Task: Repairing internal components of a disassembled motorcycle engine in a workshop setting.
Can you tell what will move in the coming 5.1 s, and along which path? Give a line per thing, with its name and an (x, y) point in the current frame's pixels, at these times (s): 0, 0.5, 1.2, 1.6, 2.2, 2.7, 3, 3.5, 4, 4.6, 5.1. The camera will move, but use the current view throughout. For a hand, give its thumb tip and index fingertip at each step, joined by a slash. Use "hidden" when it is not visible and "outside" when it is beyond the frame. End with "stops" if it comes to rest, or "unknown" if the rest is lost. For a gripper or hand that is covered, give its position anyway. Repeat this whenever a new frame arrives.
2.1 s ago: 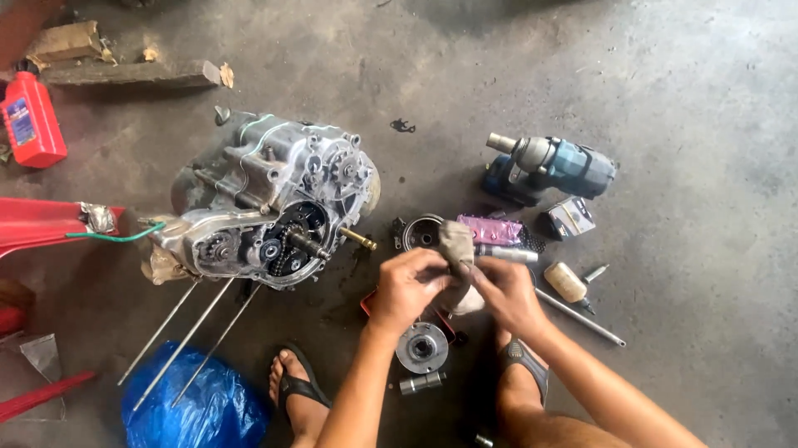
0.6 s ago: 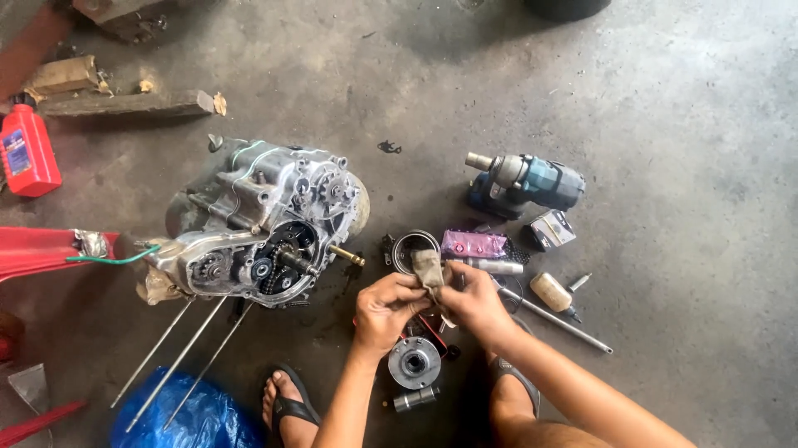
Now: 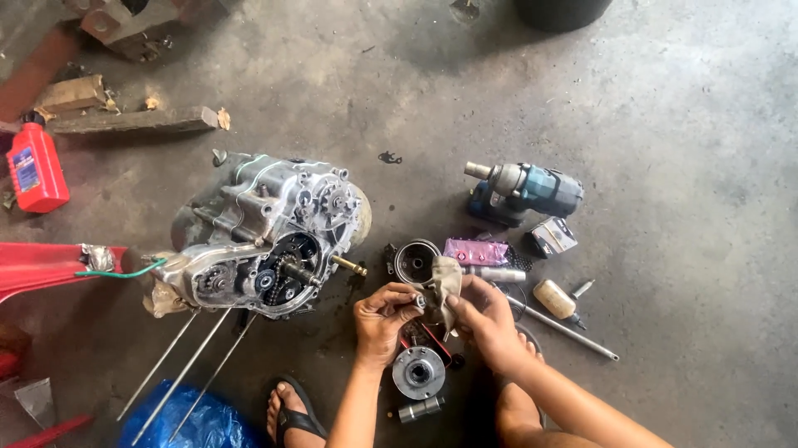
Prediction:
dirty beige rag: (445, 286) (432, 281) (436, 277) (439, 290) (442, 290) (441, 305) stops
small metal plug bolt: (419, 301) (427, 300) (428, 289) (433, 297) (438, 300) (416, 296) (425, 300) hidden hidden hidden hidden
blue plastic bag: (190, 419) (190, 419) (190, 419) (190, 419) (190, 419) (190, 419) (190, 419) (190, 419) (190, 419) outside outside
left hand: (420, 311)/(412, 299) (429, 308)/(424, 300) (425, 293)/(424, 288) (431, 302)/(423, 291) (438, 307)/(433, 297) (415, 303)/(409, 291) (418, 300)/(415, 294) (427, 309)/(426, 302) (308, 426)/(311, 404) (193, 382)/(190, 384) (192, 341)/(177, 318)
right hand: (452, 300)/(447, 293) (437, 302)/(441, 304) (443, 308)/(446, 291) (445, 296)/(445, 294) (449, 293)/(443, 289) (442, 311)/(444, 296) (433, 314)/(429, 288) (463, 306)/(465, 293) (472, 318)/(473, 285) (388, 400)/(384, 383) (223, 445)/(211, 403)

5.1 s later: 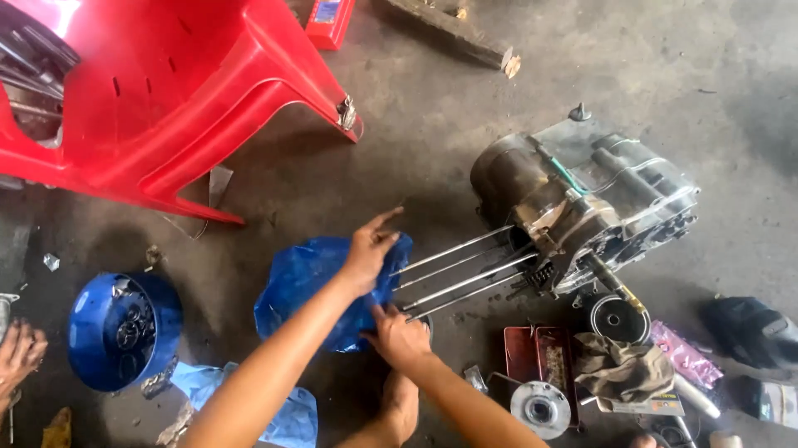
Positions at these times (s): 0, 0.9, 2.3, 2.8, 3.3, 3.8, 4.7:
crumpled sealant tube with nozzle: hidden hidden (296, 335) (615, 440) outside outside (705, 435)
blue plastic bag: (329, 292) (345, 290) (356, 292) stops
left hand: (397, 240)/(400, 214) (319, 285)/(315, 267) (309, 343)/(294, 324) outside/(619, 429) outside outside outside
right hand: (364, 339)/(372, 298) (422, 350)/(441, 336) (441, 324)/(443, 325) outside/(609, 412) (714, 436)/(775, 432) (714, 417)/(775, 420) outside

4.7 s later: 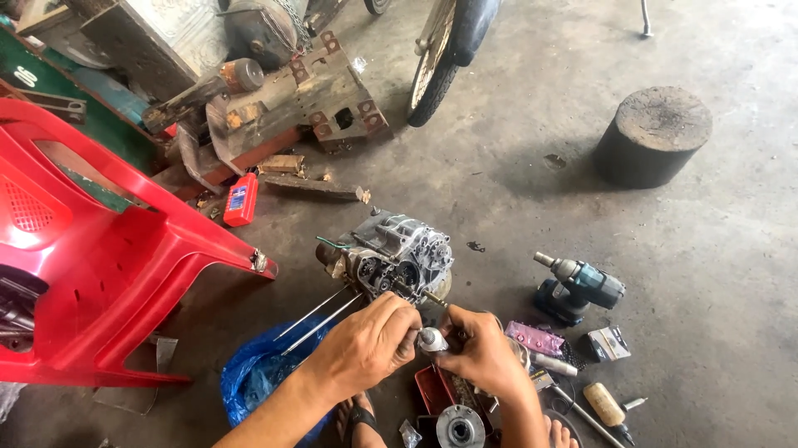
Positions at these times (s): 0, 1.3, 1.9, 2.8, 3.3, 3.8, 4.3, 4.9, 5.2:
small metal plug bolt: hidden hidden hidden (374, 256) (394, 262) (412, 273) (423, 281) (428, 285) (430, 283)
crumpled sealant tube with nozzle: (431, 340) (450, 302) (442, 303) hidden hidden hidden (490, 306) (492, 303) (495, 300)
left hand: (418, 334)/(410, 322) (429, 335)/(425, 314) (420, 321)/(419, 305) (377, 269)/(378, 253) (391, 279)/(392, 262) (422, 290)/(421, 268) (419, 297)/(416, 273) stops
right hand: (440, 358)/(451, 336) (451, 297)/(433, 288) (434, 299)/(426, 276) unknown

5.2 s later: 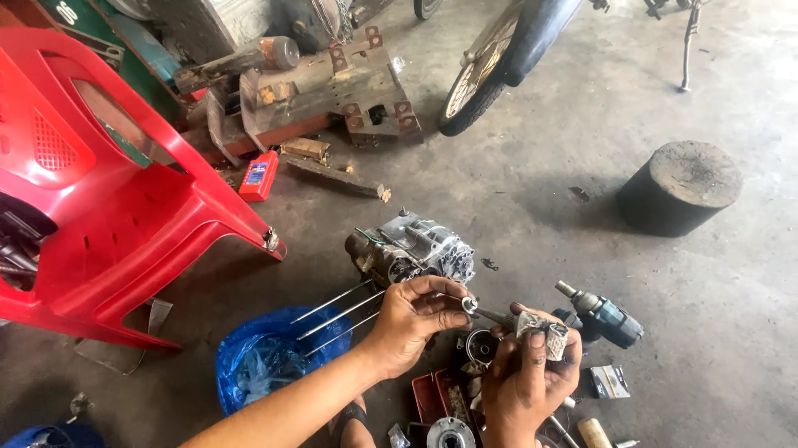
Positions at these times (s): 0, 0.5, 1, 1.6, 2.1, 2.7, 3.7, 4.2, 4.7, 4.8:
small metal plug bolt: (469, 304) (470, 306) (468, 305) (466, 306) (460, 309) (457, 317) (436, 299) (418, 278) (407, 277) (406, 278)
crumpled sealant tube with nozzle: (539, 333) (544, 333) (549, 334) (552, 336) (550, 336) (548, 339) (618, 375) (562, 404) (569, 407) (569, 407)
left hand: (461, 318)/(460, 294) (458, 312)/(464, 293) (458, 310)/(464, 294) (454, 303)/(466, 294) (449, 298)/(462, 303) (450, 298)/(457, 315) (425, 295)/(434, 300) (406, 273)/(417, 277) (394, 273)/(406, 277) (394, 273)/(406, 278)
right hand: (540, 330)/(539, 333) (539, 329)/(540, 335) (537, 329)/(539, 334) (536, 328)/(538, 333) (532, 328)/(535, 333) (527, 331)/(533, 337) (615, 372)/(604, 370) (569, 400)/(556, 396) (438, 344)/(442, 329) (430, 345)/(433, 332)

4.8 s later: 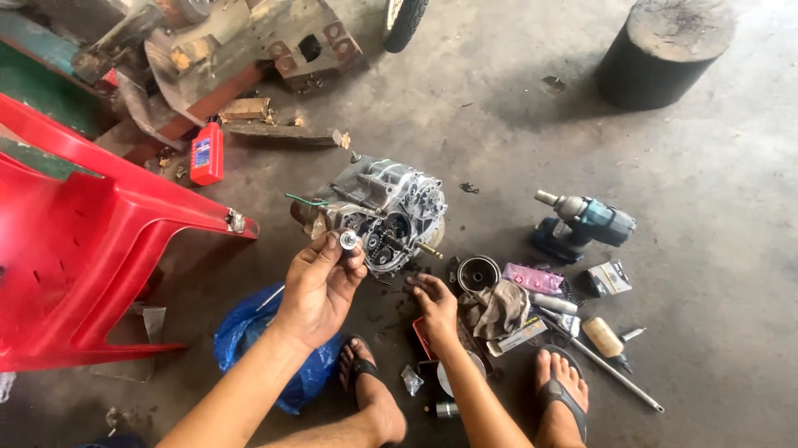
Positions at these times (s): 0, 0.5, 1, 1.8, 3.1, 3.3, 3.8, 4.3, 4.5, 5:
small metal plug bolt: (348, 240) (349, 244) (350, 246) (347, 245) (371, 261) (407, 311) hidden hidden hidden hidden
left hand: (332, 239)/(348, 240) (335, 242)/(351, 243) (335, 246)/(351, 245) (332, 245)/(346, 246) (358, 260)/(371, 263) (399, 305)/(405, 309) (396, 296)/(404, 289) (399, 290)/(409, 279) (401, 288)/(410, 277) (402, 281)/(411, 273)
right hand: (417, 290)/(418, 276) (407, 272)/(408, 269) (405, 267)/(407, 266) (405, 272)/(406, 269) (406, 275)/(410, 267) (406, 273)/(410, 265) (403, 274)/(410, 269) (404, 273)/(410, 269) (407, 271)/(410, 264) (417, 270)/(416, 255)

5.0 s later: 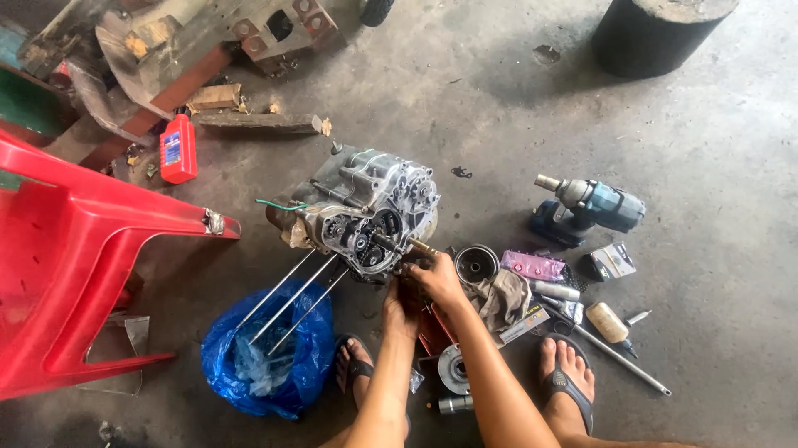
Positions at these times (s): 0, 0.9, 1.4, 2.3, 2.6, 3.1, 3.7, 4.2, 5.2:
right hand: (409, 268)/(407, 250) (399, 269)/(406, 258) (435, 257)/(430, 245) (427, 245)/(434, 235) (426, 246)/(433, 235) (444, 251)/(434, 254) (412, 269)/(402, 268) stops

